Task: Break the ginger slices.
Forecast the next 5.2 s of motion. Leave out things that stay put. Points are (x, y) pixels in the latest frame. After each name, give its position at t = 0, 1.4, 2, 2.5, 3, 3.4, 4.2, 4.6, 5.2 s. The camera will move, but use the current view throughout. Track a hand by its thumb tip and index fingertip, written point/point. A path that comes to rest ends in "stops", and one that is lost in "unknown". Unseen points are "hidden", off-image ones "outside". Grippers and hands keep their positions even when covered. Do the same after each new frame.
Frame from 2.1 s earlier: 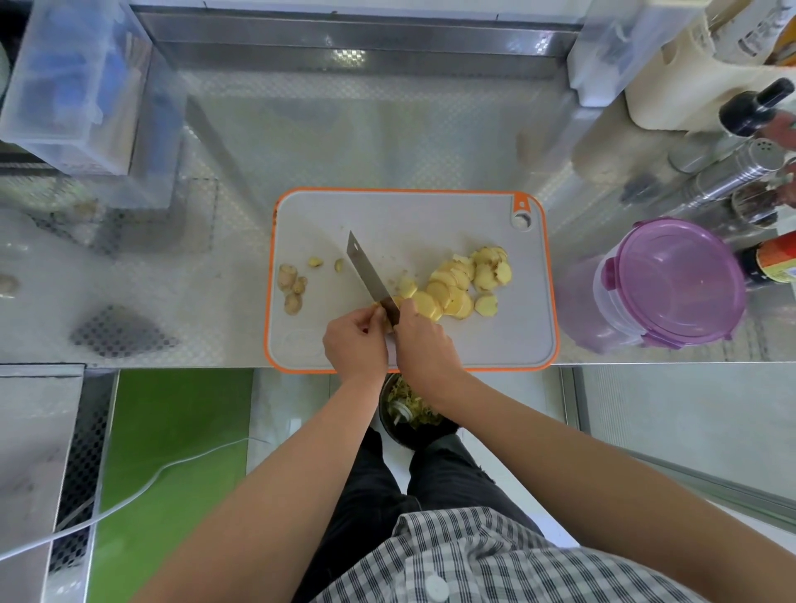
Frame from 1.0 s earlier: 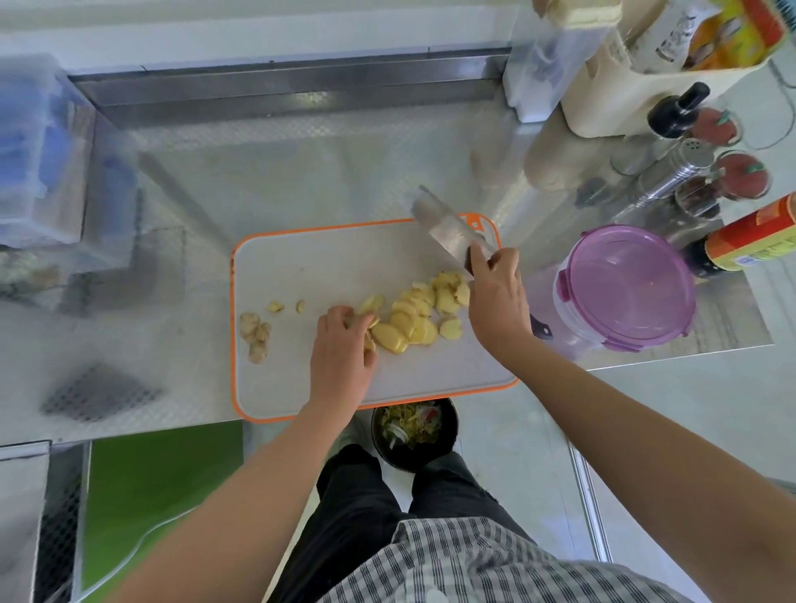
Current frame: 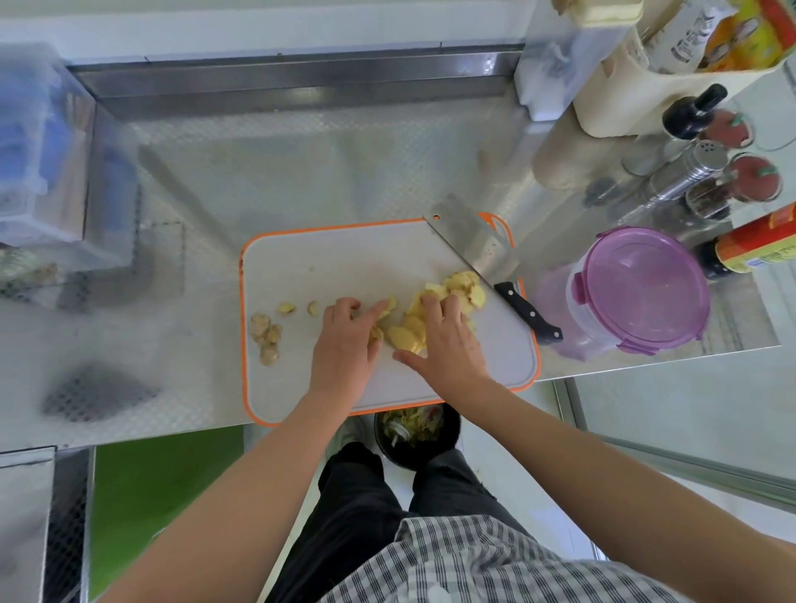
stack of ragged ginger slices: (412, 328) (434, 320) (432, 322) (424, 329) (403, 332) (407, 327) (400, 329) (402, 329) (405, 334)
left hand: (374, 340)/(379, 305) (423, 309)/(438, 284) (424, 312)/(435, 281) (406, 342)/(414, 324) (398, 345)/(398, 314) (392, 338)/(394, 310) (401, 342)/(405, 310) (401, 345)/(402, 305) (400, 348)/(406, 316)
right hand: (397, 347)/(425, 304) (437, 333)/(450, 309) (427, 342)/(446, 324) (425, 342)/(423, 315) (419, 337)/(415, 319) (427, 319)/(426, 313) (409, 324)/(411, 316) (414, 323)/(404, 311) (440, 303)/(437, 282)

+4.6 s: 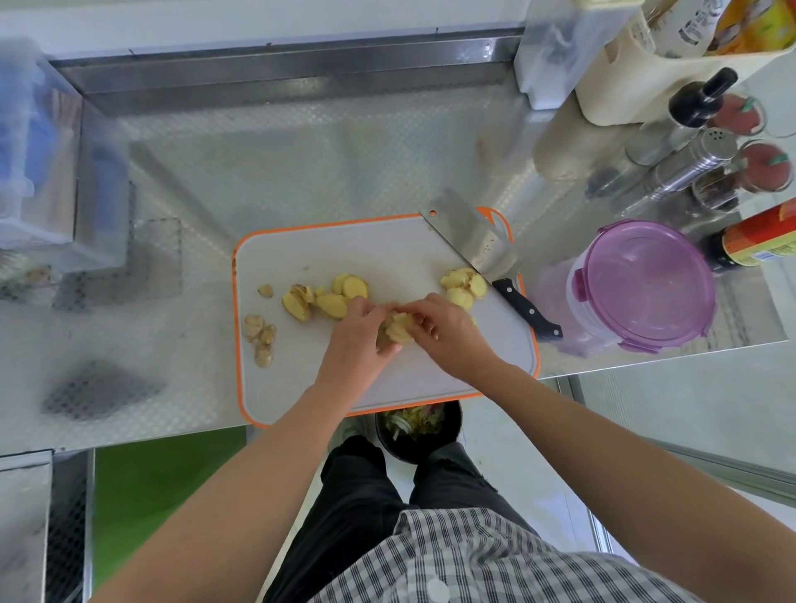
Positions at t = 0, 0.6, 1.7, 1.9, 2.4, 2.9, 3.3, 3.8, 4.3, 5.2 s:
stack of ragged ginger slices: (399, 328) (403, 332) (398, 243) (405, 243) (399, 244) (399, 244) (399, 244) (399, 244) (399, 244) (405, 247)
stack of round ginger slices: hidden hidden (441, 314) (441, 314) (441, 317) (452, 322) (457, 302) (448, 302) (426, 320) (429, 295)
left hand: (398, 345)/(398, 304) (397, 348)/(403, 315) (407, 255)/(391, 227) (417, 265)/(411, 233) (427, 313)/(436, 305) (447, 334)/(454, 311) (450, 312)/(456, 288) (436, 322)/(441, 298) (412, 338)/(412, 310) (397, 260)/(398, 239)
right hand: (410, 322)/(400, 310) (438, 301)/(434, 280) (472, 291)/(465, 278) (452, 313)/(465, 304) (452, 325)/(458, 310) (473, 309)/(465, 298) (483, 308)/(479, 295) (457, 318)/(460, 300) (424, 336)/(424, 308) (432, 308)/(429, 282)

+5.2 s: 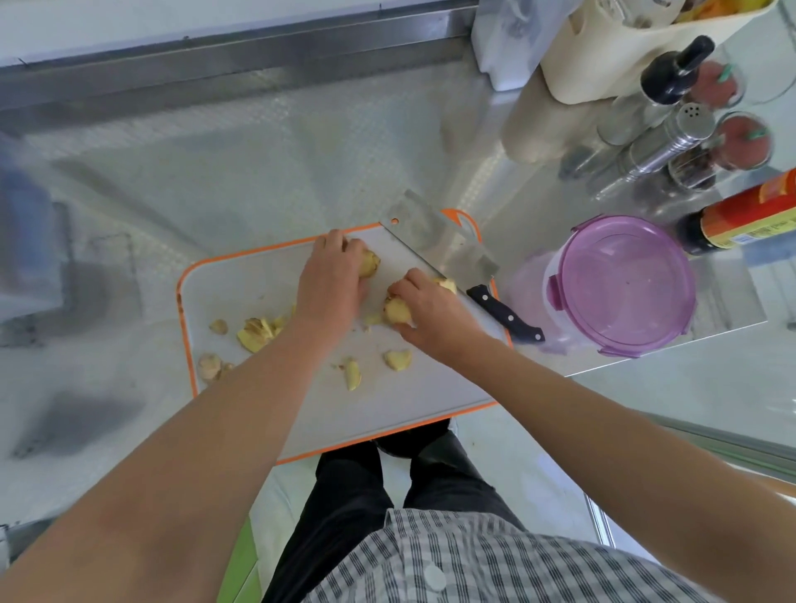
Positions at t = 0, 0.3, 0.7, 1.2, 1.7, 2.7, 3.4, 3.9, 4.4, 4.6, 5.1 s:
stack of ragged ginger slices: (367, 262) (359, 263) (348, 260) (338, 264) stops
stack of round ginger slices: (398, 311) (394, 304) (377, 265) stops
stack of rough-edged ginger slices: (444, 286) (443, 288) (441, 290) (439, 292) (436, 295) (428, 298) (427, 307) (425, 310) (419, 283) (396, 266) (396, 265)
left hand: (360, 277)/(358, 254) (353, 280)/(346, 256) (339, 286)/(337, 256) (409, 304)/(430, 264) (421, 300)/(420, 282) (412, 309)/(420, 286) (414, 321)/(413, 286) (398, 306)/(403, 286) (376, 281)/(371, 258) (367, 277)/(362, 255) (407, 341)/(403, 326)
right hand: (401, 326)/(397, 298) (398, 316)/(400, 294) (382, 284)/(376, 247) (466, 314)/(458, 293) (452, 299)/(458, 291) (447, 311)/(443, 298) (430, 328)/(436, 299) (424, 319)/(429, 295) (420, 295)/(426, 273) (400, 279)/(402, 257) (436, 345)/(435, 329)

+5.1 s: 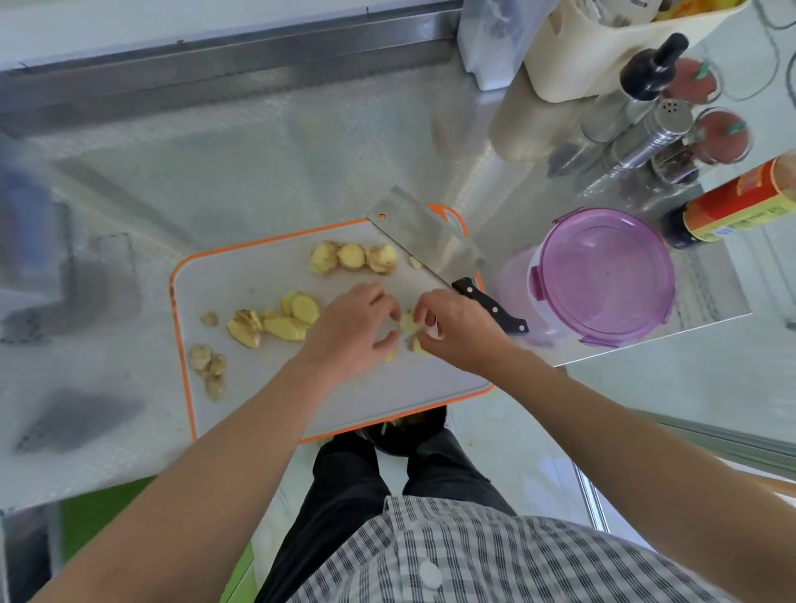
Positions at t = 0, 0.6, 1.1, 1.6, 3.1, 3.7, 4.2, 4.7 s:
bunch of small ginger slices: (414, 336) (410, 324) (411, 328) (415, 326) (291, 270) stops
stack of smooth round ginger slices: (302, 307) (302, 307) (302, 307) (302, 307) (251, 278) (290, 273) (258, 266) (254, 266)
left hand: (393, 332)/(389, 317) (385, 363)/(374, 342) (401, 339)/(398, 330) (405, 334)/(394, 309) (267, 280)/(247, 271) (295, 276)/(293, 259) (253, 262)/(240, 248) (261, 341)/(262, 307)
right hand: (421, 336)/(421, 320) (417, 325)/(407, 307) (424, 326)/(416, 318) (418, 331)/(411, 315) (295, 254)/(282, 243) (304, 272)/(295, 256) (286, 328)/(293, 302) (296, 335)/(291, 307)

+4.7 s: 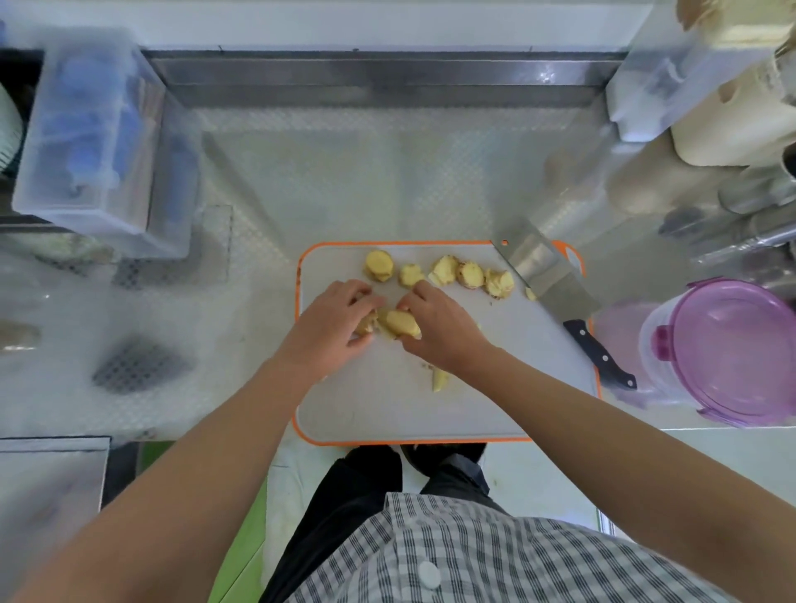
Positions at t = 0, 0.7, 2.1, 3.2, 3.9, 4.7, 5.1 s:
stack of oval ginger slices: (400, 323) (410, 309) (349, 274) stops
bunch of uneven ginger end slices: (367, 323) (385, 333) (357, 323) (392, 357) (392, 355) (393, 349) (341, 287)
left hand: (373, 336)/(379, 304) (397, 303)/(392, 288) (359, 332)/(354, 308) (387, 374)/(384, 348) (385, 368)/(389, 351) (382, 376)/(382, 355) (335, 301)/(331, 292)
right hand: (404, 337)/(403, 310) (400, 327)/(414, 306) (418, 307)/(419, 312) (392, 365)/(405, 346) (396, 364)/(400, 346) (405, 355)/(397, 339) (388, 295)/(372, 271)

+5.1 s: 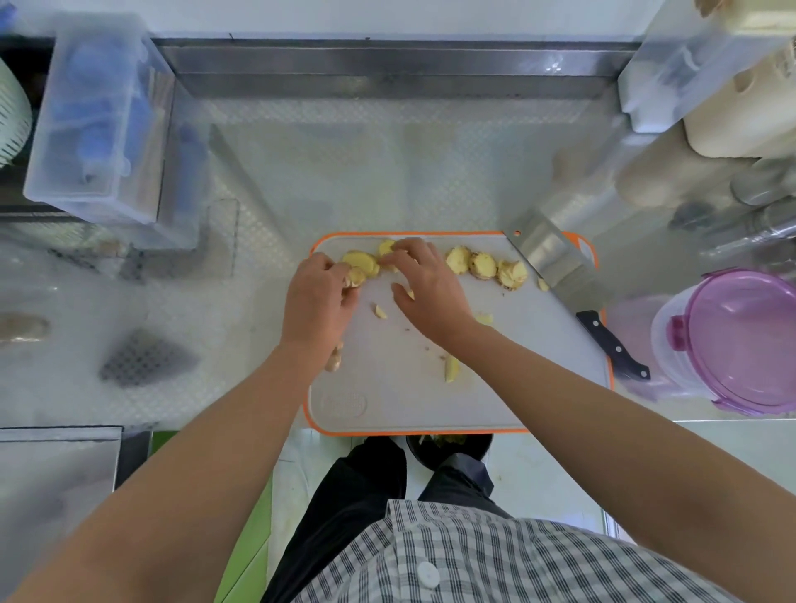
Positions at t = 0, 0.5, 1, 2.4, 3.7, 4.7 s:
stack of oval ginger slices: (361, 262) (359, 264) (377, 266) stops
bunch of uneven ginger end slices: (353, 277) (341, 274) (345, 260) (349, 265) stops
thin pale ginger slices: hidden hidden hidden (421, 305) (433, 321) (427, 324)
left hand: (347, 291)/(342, 282) (337, 288)/(334, 279) (351, 270)/(338, 255) (416, 305)/(414, 295) (437, 331)/(424, 314) (414, 337)/(421, 314)
right hand: (401, 285)/(385, 261) (358, 278)/(359, 253) (369, 282)/(378, 256) (467, 352)/(472, 339) (485, 323)/(485, 314) (437, 323)/(436, 315)

